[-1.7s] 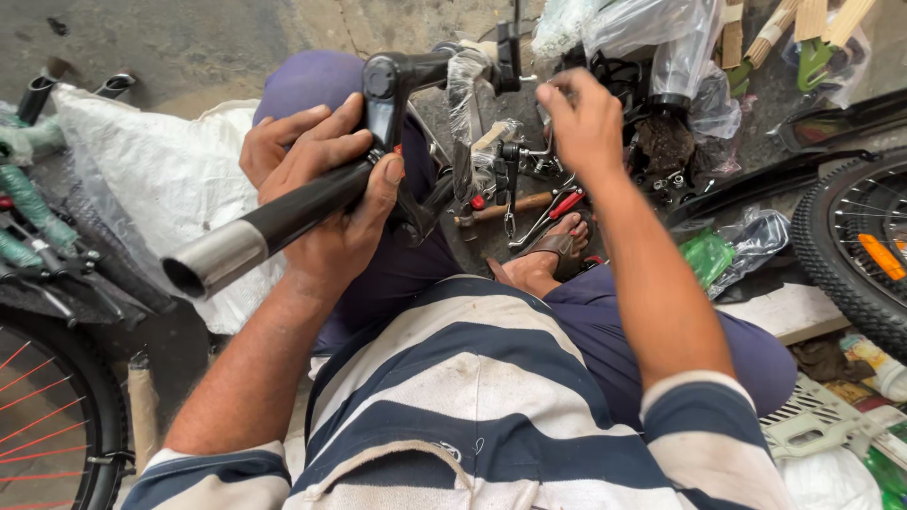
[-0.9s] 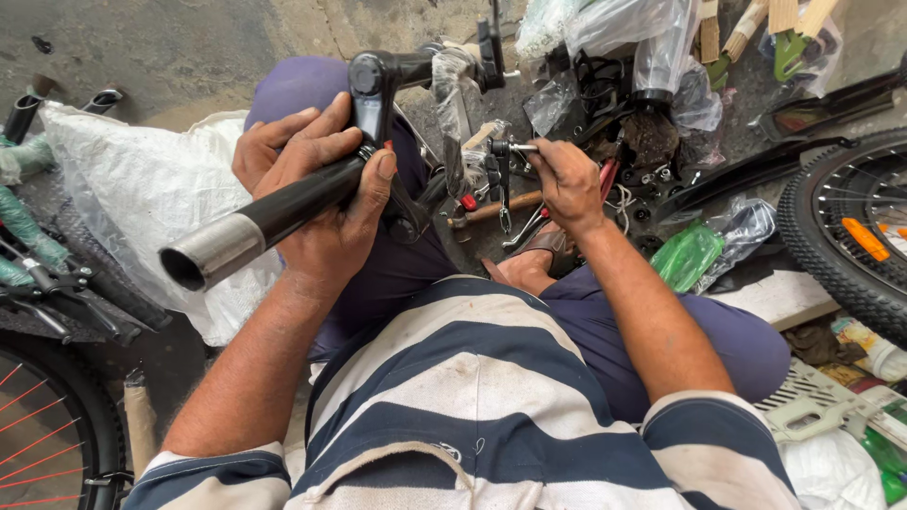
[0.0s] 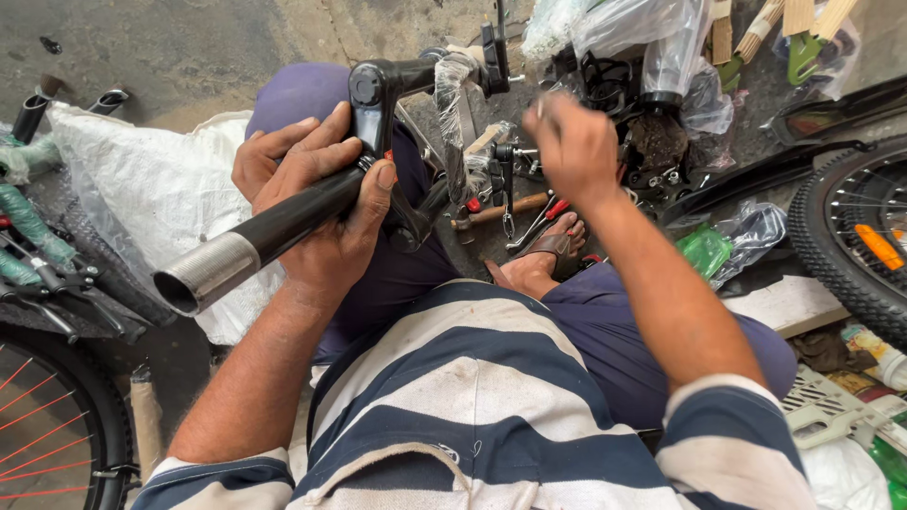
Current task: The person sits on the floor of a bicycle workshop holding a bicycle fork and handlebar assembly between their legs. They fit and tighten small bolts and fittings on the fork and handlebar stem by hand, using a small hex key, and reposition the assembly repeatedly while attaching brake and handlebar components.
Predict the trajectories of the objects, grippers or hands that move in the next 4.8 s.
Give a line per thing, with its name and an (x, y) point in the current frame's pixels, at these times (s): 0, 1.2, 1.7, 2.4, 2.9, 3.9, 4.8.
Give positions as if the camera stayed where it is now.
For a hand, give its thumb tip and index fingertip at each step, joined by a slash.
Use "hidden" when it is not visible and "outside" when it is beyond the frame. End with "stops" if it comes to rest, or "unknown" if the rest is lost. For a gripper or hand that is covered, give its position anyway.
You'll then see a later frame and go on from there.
small silver hex key: (539, 120) (528, 152) (541, 115) (539, 171) (536, 135) (539, 169) (538, 139)
right hand: (538, 120)/(539, 116) (539, 192)/(538, 161) (522, 137)/(535, 100) (523, 216)/(537, 139) (518, 92)/(519, 93) (532, 219)/(535, 170) (538, 152)/(534, 108)

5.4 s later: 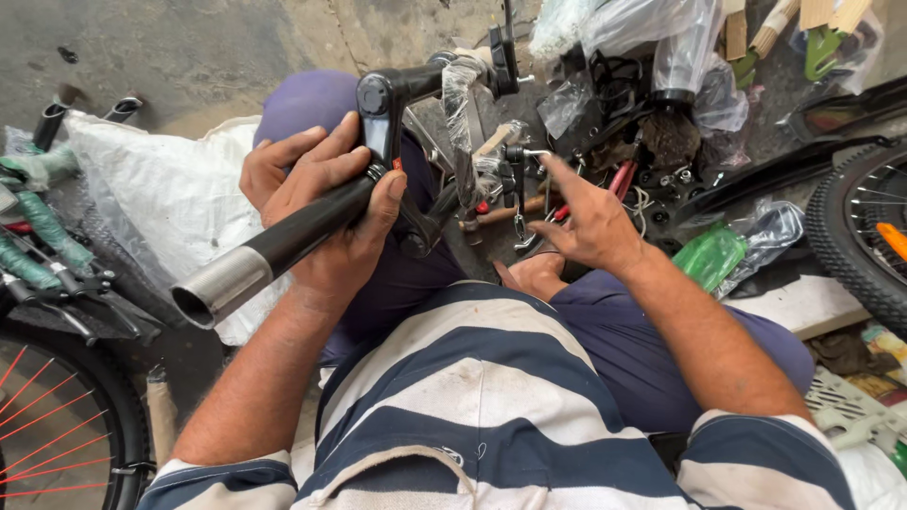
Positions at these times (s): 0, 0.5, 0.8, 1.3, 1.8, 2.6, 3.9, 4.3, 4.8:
small silver hex key: (546, 170) (536, 149) (550, 123) (592, 87) (559, 96) (545, 78) (556, 87) (551, 58) (549, 81)
right hand: (535, 224)/(551, 159) (524, 137)/(546, 137) (538, 79)/(547, 102) (579, 107)/(598, 87) (552, 100)/(551, 93) (539, 81)/(536, 77) (566, 140)/(555, 121) (537, 5)/(539, 3) (543, 77)/(552, 101)

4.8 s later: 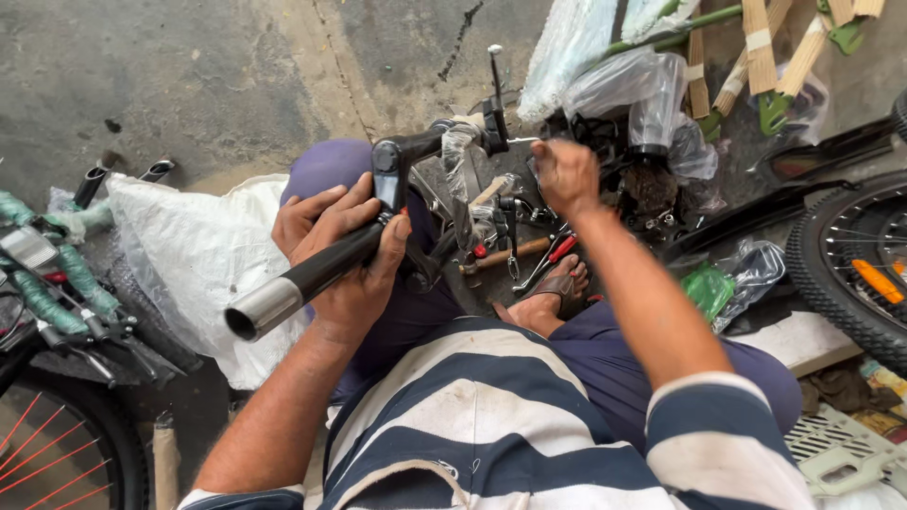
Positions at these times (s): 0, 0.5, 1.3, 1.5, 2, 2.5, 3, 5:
black bicycle fork with brake arms: (390, 213) (391, 214) (393, 207) (392, 205) (391, 209) (391, 207) (390, 211) (404, 168)
small silver hex key: (536, 142) (538, 148) (544, 157) (543, 155) (541, 132) (539, 172) (538, 167) (544, 129)
left hand: (407, 222)/(377, 206) (415, 229)/(377, 153) (411, 215)/(377, 149) (413, 218)/(379, 148) (411, 218)/(379, 151) (410, 218)/(377, 153) (410, 219)/(377, 155) (432, 146)/(405, 93)
right hand: (530, 139)/(539, 158) (541, 197)/(543, 167) (538, 176)/(558, 139) (535, 198)/(537, 166) (532, 84)/(532, 86) (532, 153)/(541, 148) (525, 174)/(541, 147) (690, 408)/(734, 427)

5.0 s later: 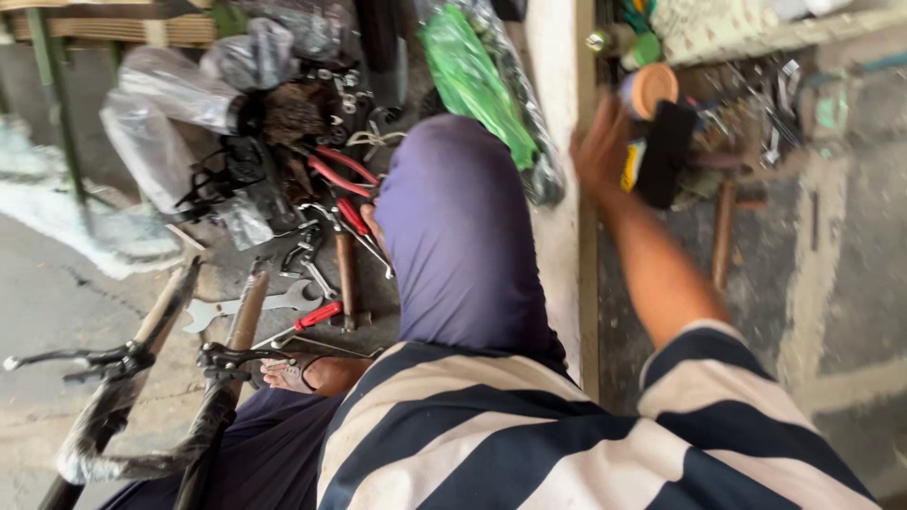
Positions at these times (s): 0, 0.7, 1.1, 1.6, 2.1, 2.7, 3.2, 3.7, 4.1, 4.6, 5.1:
black bicycle fork with brake arms: (120, 475) outside outside outside outside outside outside outside outside outside outside
small oil bottle with green cap: (609, 40) (374, 186) (193, 299) (173, 308) (174, 311) (177, 308) (184, 235) outside (635, 46) hidden hidden
left hand: (92, 454)/(24, 479) (99, 508)/outside outside outside (104, 505)/outside (106, 502)/outside outside outside outside outside outside

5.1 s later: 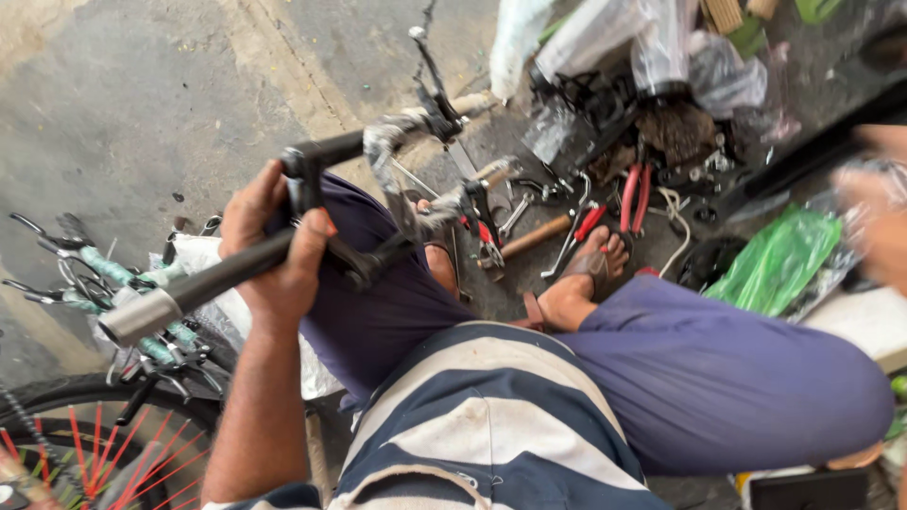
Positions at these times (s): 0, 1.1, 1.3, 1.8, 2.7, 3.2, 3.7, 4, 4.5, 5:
black bicycle fork with brake arms: (319, 227) (324, 229) (325, 226) (322, 217) stops
small silver hex key: hidden hidden (525, 131) (534, 155) (500, 107) (510, 107) (486, 119) (496, 102) (487, 86) (492, 120)
left hand: (321, 214)/(273, 167) (340, 230)/(298, 189) (340, 226)/(298, 182) (342, 215)/(294, 160) (346, 209)/(299, 155) (342, 210)/(296, 159) (344, 214)/(301, 163) stops
right hand: (776, 182)/(788, 135) (518, 114)/(523, 111) (517, 131)/(513, 120) (537, 142)/(536, 121) (508, 104)/(505, 98) (512, 110)/(512, 111) (504, 162)/(490, 129) (488, 90)/(511, 87) (494, 115)/(493, 67) (513, 175)/(500, 120)

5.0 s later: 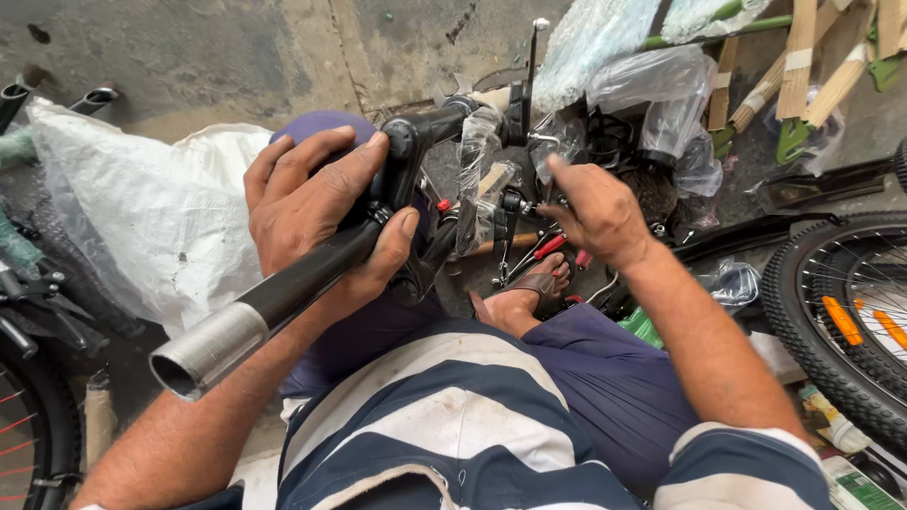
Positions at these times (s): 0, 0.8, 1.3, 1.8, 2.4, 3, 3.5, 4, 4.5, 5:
small silver hex key: (556, 152) (562, 120) (555, 146) (553, 160) (564, 108) (553, 165) (556, 119) (559, 130) (554, 154) (559, 115)
right hand: (541, 205)/(557, 151) (557, 134)/(567, 102) (552, 197)/(558, 149) (538, 174)/(560, 148) (552, 117)/(561, 83) (530, 198)/(559, 152) (545, 82)/(547, 97) (551, 140)/(556, 113) (532, 204)/(550, 160) (554, 63)/(554, 69)

